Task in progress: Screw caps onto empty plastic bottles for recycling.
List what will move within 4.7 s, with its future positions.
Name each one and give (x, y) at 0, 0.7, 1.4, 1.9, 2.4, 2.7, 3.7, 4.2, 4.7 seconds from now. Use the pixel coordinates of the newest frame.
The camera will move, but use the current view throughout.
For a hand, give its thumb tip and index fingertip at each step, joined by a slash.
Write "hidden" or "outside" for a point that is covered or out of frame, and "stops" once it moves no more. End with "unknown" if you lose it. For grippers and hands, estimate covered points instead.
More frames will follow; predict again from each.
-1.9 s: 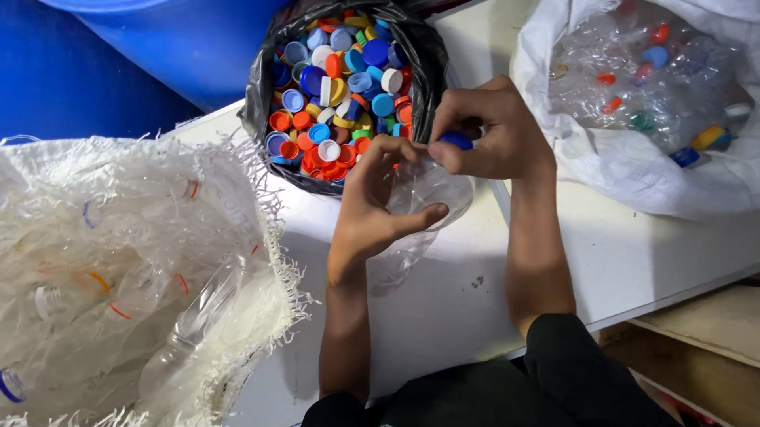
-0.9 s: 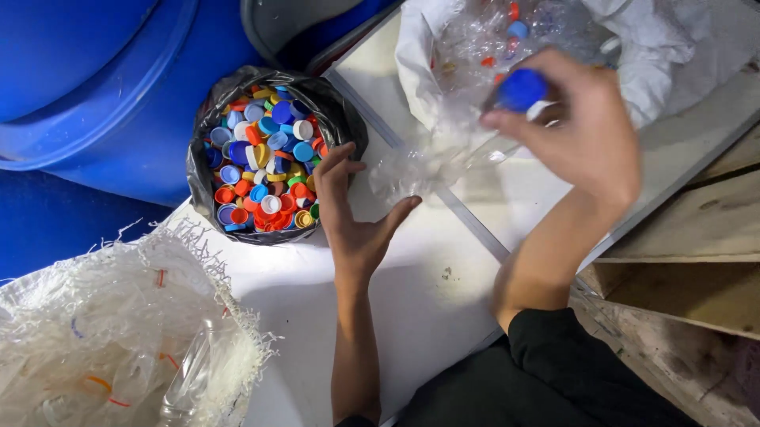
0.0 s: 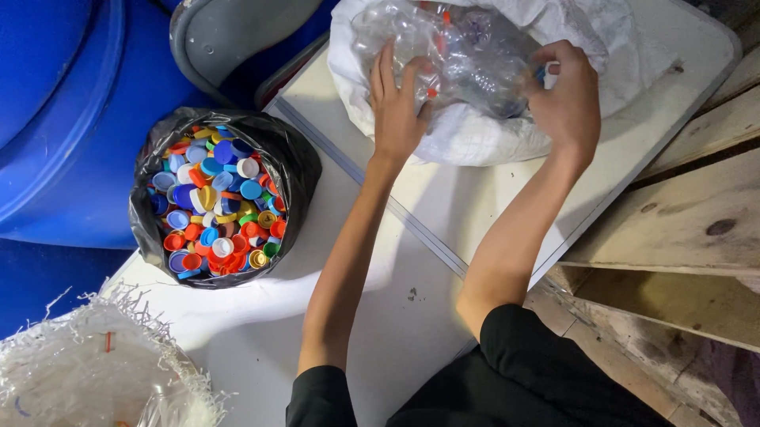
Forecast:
clear plastic bottle with blue cap: (473, 65) (434, 65) (427, 84) (424, 111) (399, 91) (384, 78) hidden hidden hidden
small clear plastic bottle: hidden hidden hidden hidden hidden hidden hidden outside (108, 335)
white sack of capped bottles: (481, 71) (475, 77) (468, 77) (477, 80) (478, 84) (469, 72) (331, 174) stops
left hand: (428, 106)/(422, 65) (380, 102)/(359, 53) (373, 111)/(363, 72) (388, 92)/(384, 73) (357, 96)/(346, 70) (368, 114)/(338, 77) outside outside (154, 356)/(81, 357)
right hand: (522, 78)/(538, 57) (472, 106)/(448, 76) (447, 77)/(453, 31) (424, 67)/(424, 48) (388, 103)/(397, 53) (378, 80)/(382, 40) outside (159, 393)/(86, 399) (189, 335)/(161, 296)

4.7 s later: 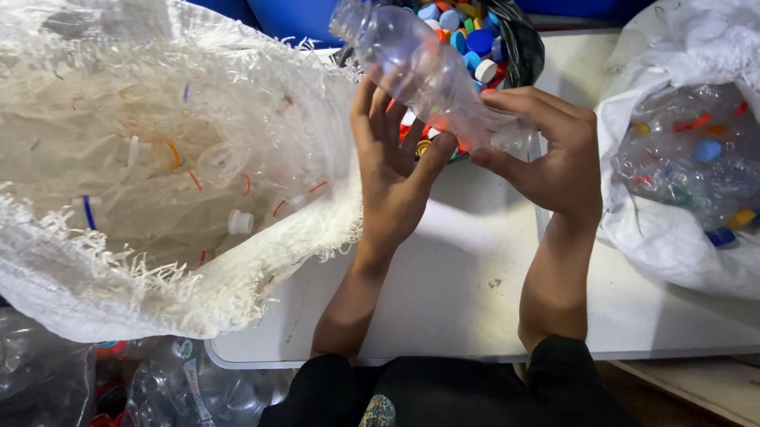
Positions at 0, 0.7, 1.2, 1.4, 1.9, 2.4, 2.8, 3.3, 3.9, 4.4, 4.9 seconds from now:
small clear plastic bottle: (427, 81) (420, 88) (433, 100) (439, 106) (436, 102) (435, 103) (440, 107) (463, 120) (474, 130) (477, 136) (480, 141)
yellow bottle cap: hidden hidden hidden hidden hidden hidden hidden (514, 74) (504, 90) (511, 107) (512, 112)
left hand: (449, 138)/(384, 72) (425, 120)/(408, 60) (458, 117)/(429, 76) (458, 123)/(430, 82) (452, 121)/(424, 77) (450, 121)/(425, 78) (453, 127)/(431, 83) (478, 147)/(459, 80) (493, 162)/(481, 90) (493, 175)/(488, 99) (490, 178)/(488, 105)
right hand: (465, 151)/(493, 98) (492, 130)/(479, 113) (532, 114)/(506, 97) (508, 111)/(497, 94) (483, 133)/(476, 121) (467, 139)/(469, 121) (440, 165)/(444, 139) (513, 75)/(518, 61) (514, 98)/(514, 85) (509, 124)/(514, 93) (501, 135)/(506, 108)

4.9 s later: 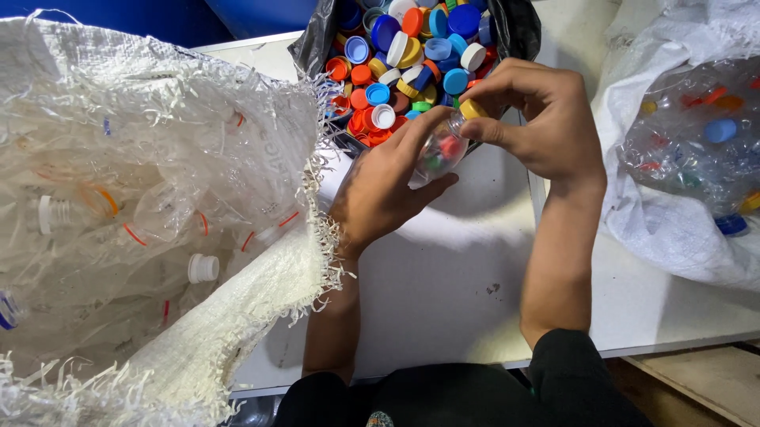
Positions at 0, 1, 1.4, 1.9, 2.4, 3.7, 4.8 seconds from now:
small clear plastic bottle: (442, 147) (446, 179) (453, 180) (455, 187) (460, 181) (476, 143) (541, 144)
yellow bottle cap: (474, 111) (488, 143) (492, 149) (497, 157) (502, 153) (541, 116) (632, 137)
left hand: (458, 185)/(446, 106) (466, 218)/(456, 149) (468, 224)/(463, 157) (466, 229)/(462, 167) (474, 234)/(468, 168) (474, 187)/(442, 104) (497, 176)/(492, 128)
right hand: (464, 139)/(467, 106) (450, 148)/(502, 133) (468, 132)/(505, 142) (454, 151)/(508, 145) (465, 155)/(514, 152) (510, 119)/(551, 128) (560, 164)/(599, 109)

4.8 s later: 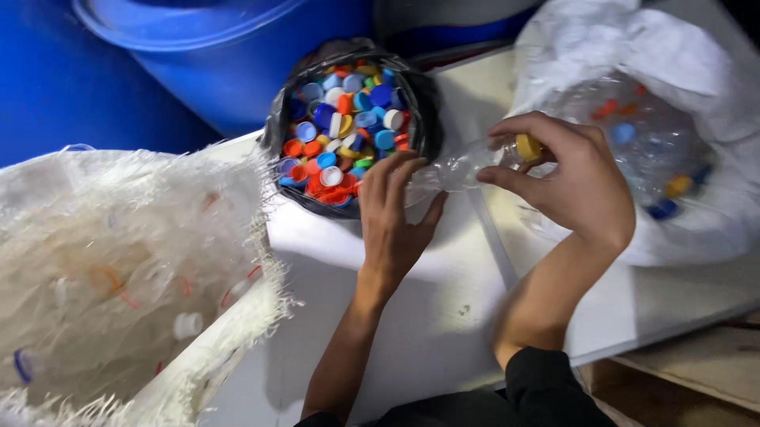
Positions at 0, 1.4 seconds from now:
small clear plastic bottle: (465, 166) (678, 105)
left hand: (445, 199)/(423, 161) (585, 136)/(600, 89)
right hand: (483, 178)/(497, 132) (648, 101)/(685, 75)

